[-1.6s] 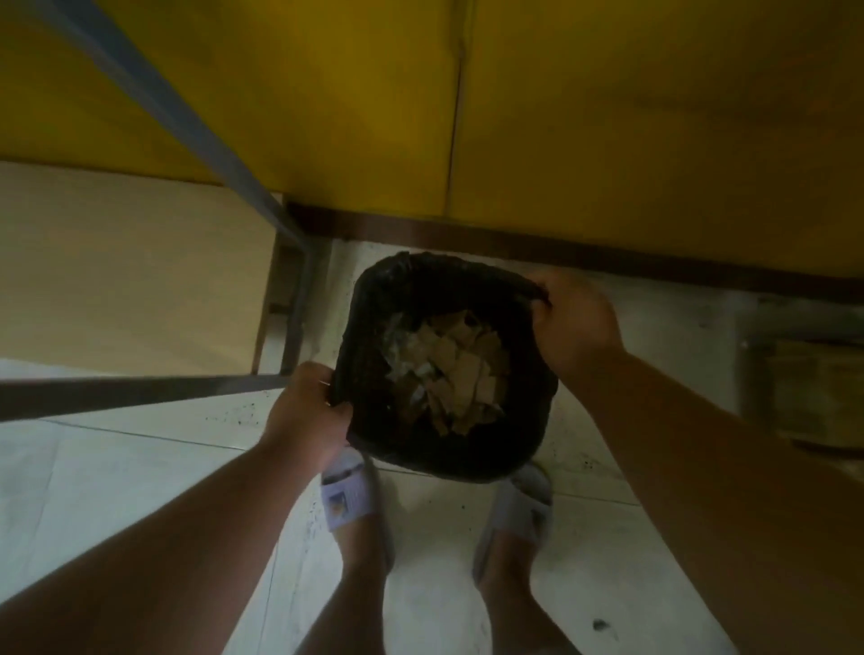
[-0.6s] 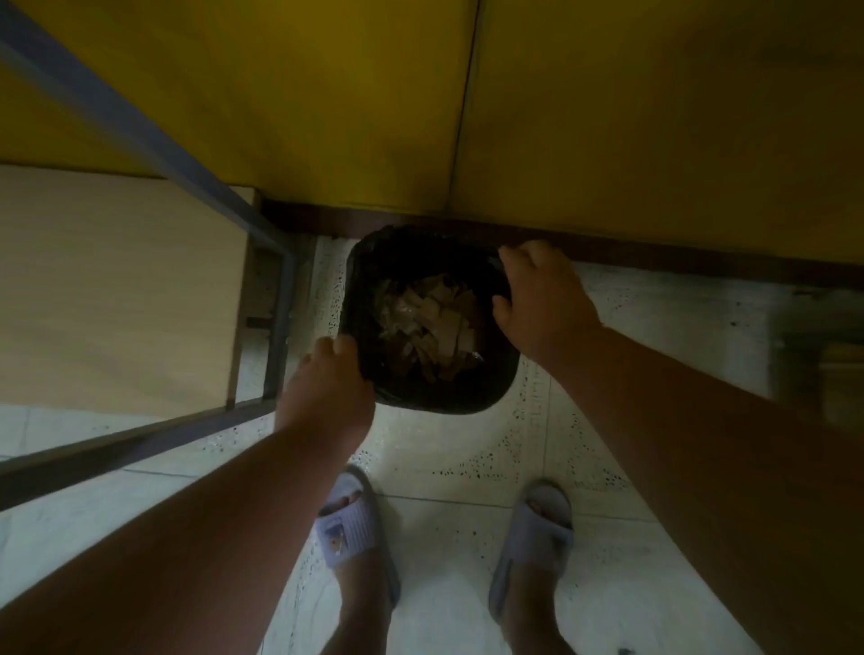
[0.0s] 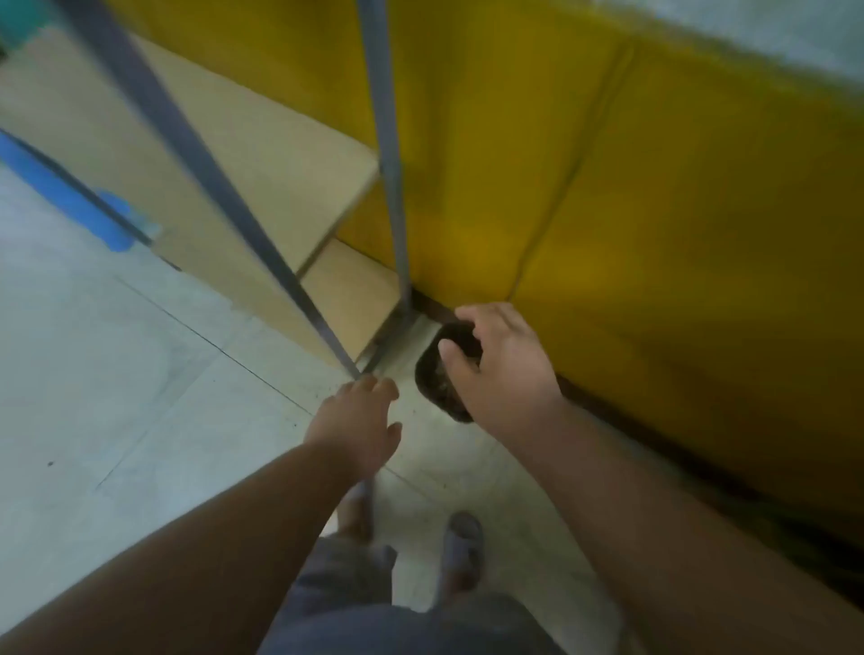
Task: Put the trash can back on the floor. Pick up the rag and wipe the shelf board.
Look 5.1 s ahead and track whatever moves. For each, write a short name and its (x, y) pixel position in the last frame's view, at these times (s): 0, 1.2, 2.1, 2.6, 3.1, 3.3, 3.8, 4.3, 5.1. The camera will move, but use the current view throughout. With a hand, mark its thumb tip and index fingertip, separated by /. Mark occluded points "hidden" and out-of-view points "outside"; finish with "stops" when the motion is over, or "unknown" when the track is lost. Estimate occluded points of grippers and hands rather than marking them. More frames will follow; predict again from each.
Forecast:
gray-brown folded rag: hidden (12, 95) (12, 95) (12, 95) (12, 95) (10, 94) outside outside outside
left hand: (403, 419)/(402, 386) outside outside outside outside outside outside outside outside
right hand: (444, 337)/(456, 307) outside outside outside outside outside/(18, 78) outside outside outside

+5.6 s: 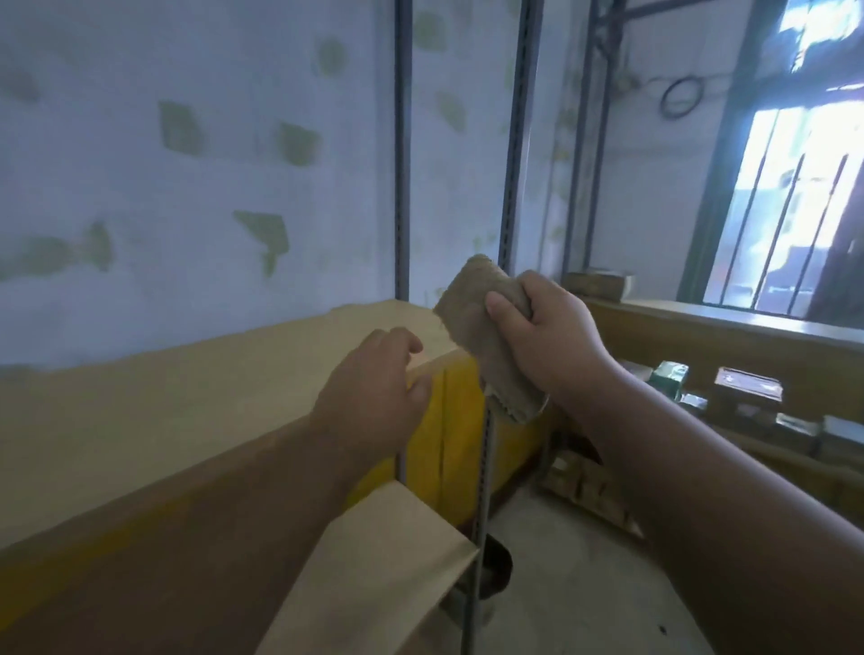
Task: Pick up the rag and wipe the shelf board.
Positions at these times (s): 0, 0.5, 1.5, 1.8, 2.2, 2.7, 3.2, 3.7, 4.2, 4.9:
gray-brown folded rag: (490, 335) (446, 289) (440, 320) (416, 317) (391, 308) (392, 310) (315, 333) (160, 363) outside outside
left hand: (429, 369)/(421, 342) (411, 339)/(388, 339) (408, 340)/(383, 332) (390, 335)/(354, 328) (391, 335)/(358, 326) (379, 335)/(341, 328) (283, 361)/(237, 353) (8, 445)/outside outside outside
right hand: (493, 293)/(517, 318) (436, 260)/(449, 272) (440, 317)/(432, 308) (408, 309)/(403, 304) (377, 298)/(374, 298) (373, 297)/(371, 295) (295, 324)/(294, 320) (137, 356)/(148, 359) outside outside

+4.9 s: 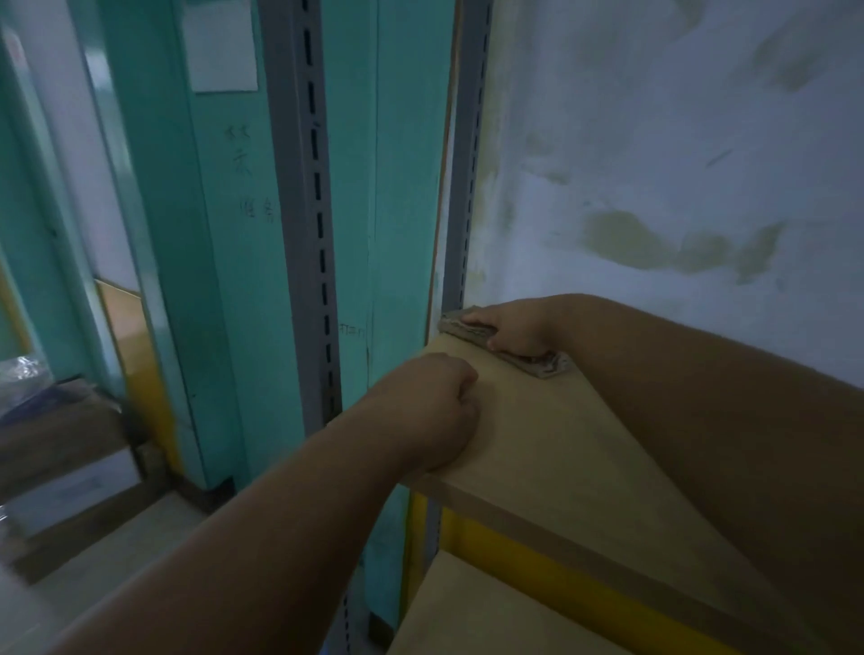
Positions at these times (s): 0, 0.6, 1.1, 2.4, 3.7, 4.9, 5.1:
gray-brown folded rag: (502, 346) (497, 390) (502, 386) (484, 420) (678, 516) outside outside
left hand: (477, 389)/(476, 368) (433, 350)/(437, 307) (459, 373)/(482, 370) (517, 440)/(511, 376) (610, 458)/(575, 396) (731, 489)/(718, 441) (725, 490)/(709, 443)
right hand: (490, 342)/(464, 314) (464, 382)/(432, 368) (522, 379)/(507, 373) (649, 452)/(679, 425) (618, 444)/(678, 431) outside outside

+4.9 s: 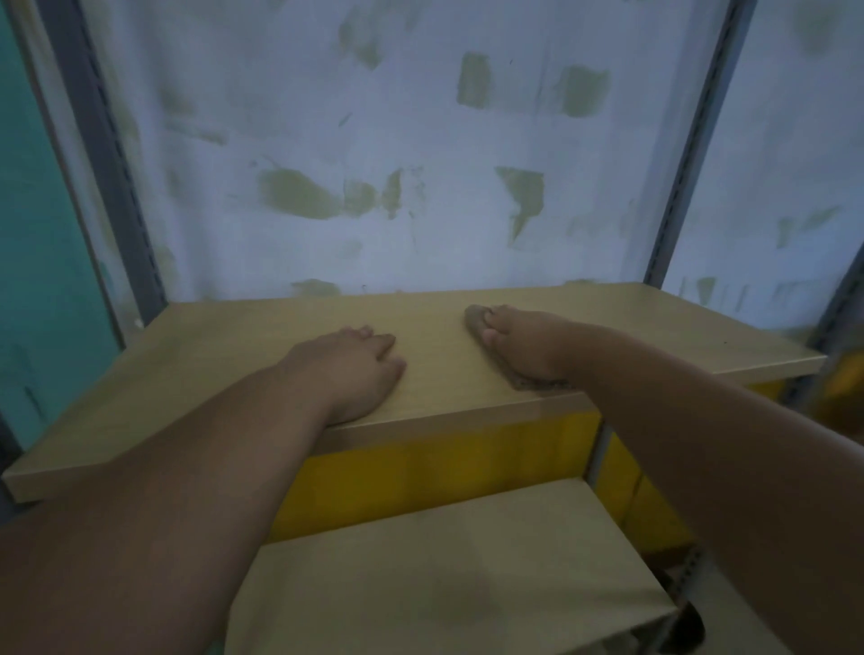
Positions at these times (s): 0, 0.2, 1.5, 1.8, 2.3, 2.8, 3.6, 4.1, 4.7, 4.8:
gray-brown folded rag: (506, 350) (542, 349) (633, 330) (603, 319) (566, 342) (642, 334) (719, 330) (737, 358) (796, 401) (788, 413)
left hand: (405, 352)/(396, 327) (402, 354)/(392, 331) (527, 337)/(513, 326) (483, 343)/(471, 332) (470, 344)/(451, 333) (572, 339)/(552, 338) (615, 337)/(591, 310) (609, 336)/(585, 317) (640, 354)/(618, 350) (665, 366)/(645, 362)
right hand: (492, 326)/(492, 316) (519, 330)/(518, 312) (624, 317)/(625, 322) (592, 281)/(597, 300) (541, 322)/(535, 316) (629, 317)/(619, 318) (719, 331)/(705, 312) (755, 385)/(722, 332) (824, 394)/(809, 382) (814, 396)/(802, 394)

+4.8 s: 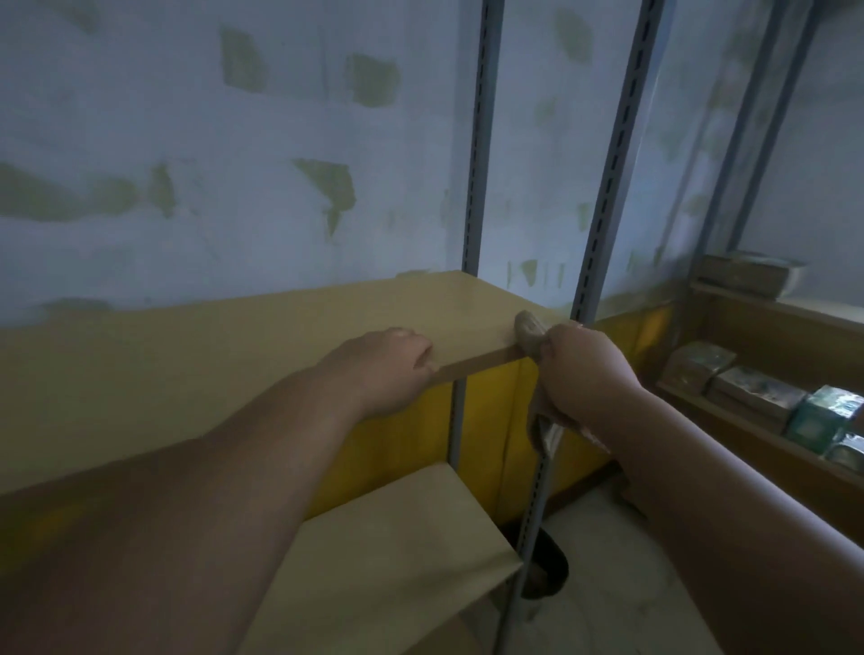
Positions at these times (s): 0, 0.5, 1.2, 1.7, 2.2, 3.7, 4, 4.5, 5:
gray-brown folded rag: (543, 381) (427, 556) (447, 577) (457, 544) (453, 548) (440, 486) (433, 488) (306, 553) (122, 641)
left hand: (434, 353)/(429, 351) (399, 547)/(416, 532) (435, 551)/(413, 537) (439, 566)/(428, 529) (417, 583)/(397, 550) (401, 596)/(386, 569) (366, 602)/(352, 576) outside outside
right hand: (558, 362)/(553, 361) (434, 515)/(421, 538) (450, 568)/(443, 530) (455, 531)/(446, 512) (452, 548)/(451, 517) (433, 481)/(436, 461) (421, 483)/(426, 465) (295, 551)/(299, 521) (105, 643)/(110, 603)

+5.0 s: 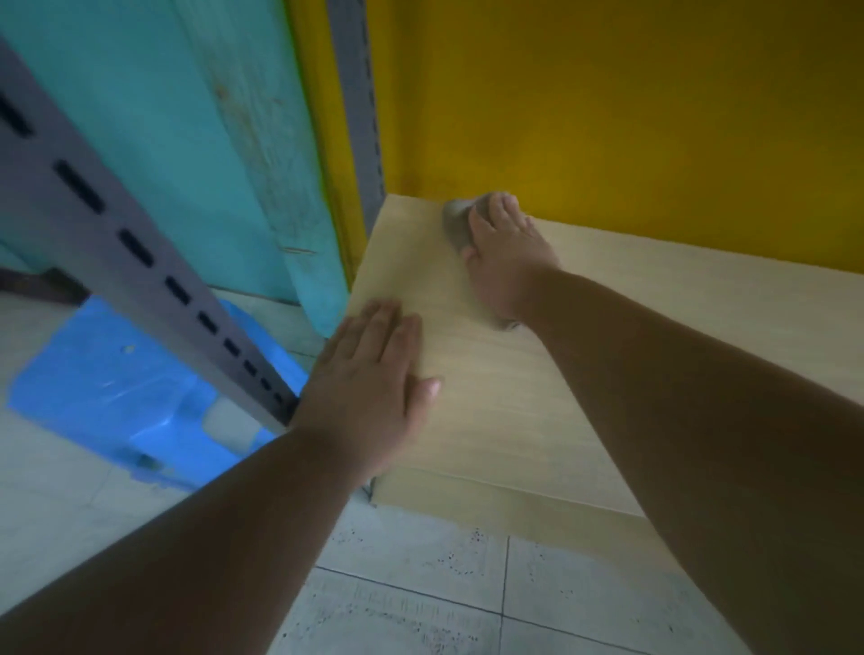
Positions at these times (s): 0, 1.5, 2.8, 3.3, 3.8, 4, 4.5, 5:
gray-brown folded rag: (481, 253) (454, 324) (532, 382) (810, 427) (842, 452) (819, 426) outside outside
left hand: (430, 377)/(403, 325) (457, 330)/(449, 279) (640, 431)/(560, 335) outside/(862, 398) (761, 427)/(699, 358) (716, 413)/(665, 352) (707, 418)/(664, 354) outside
right hand: (470, 239)/(479, 198) (570, 286)/(577, 244) (646, 339)/(673, 287) outside outside (783, 415)/(817, 356) outside outside

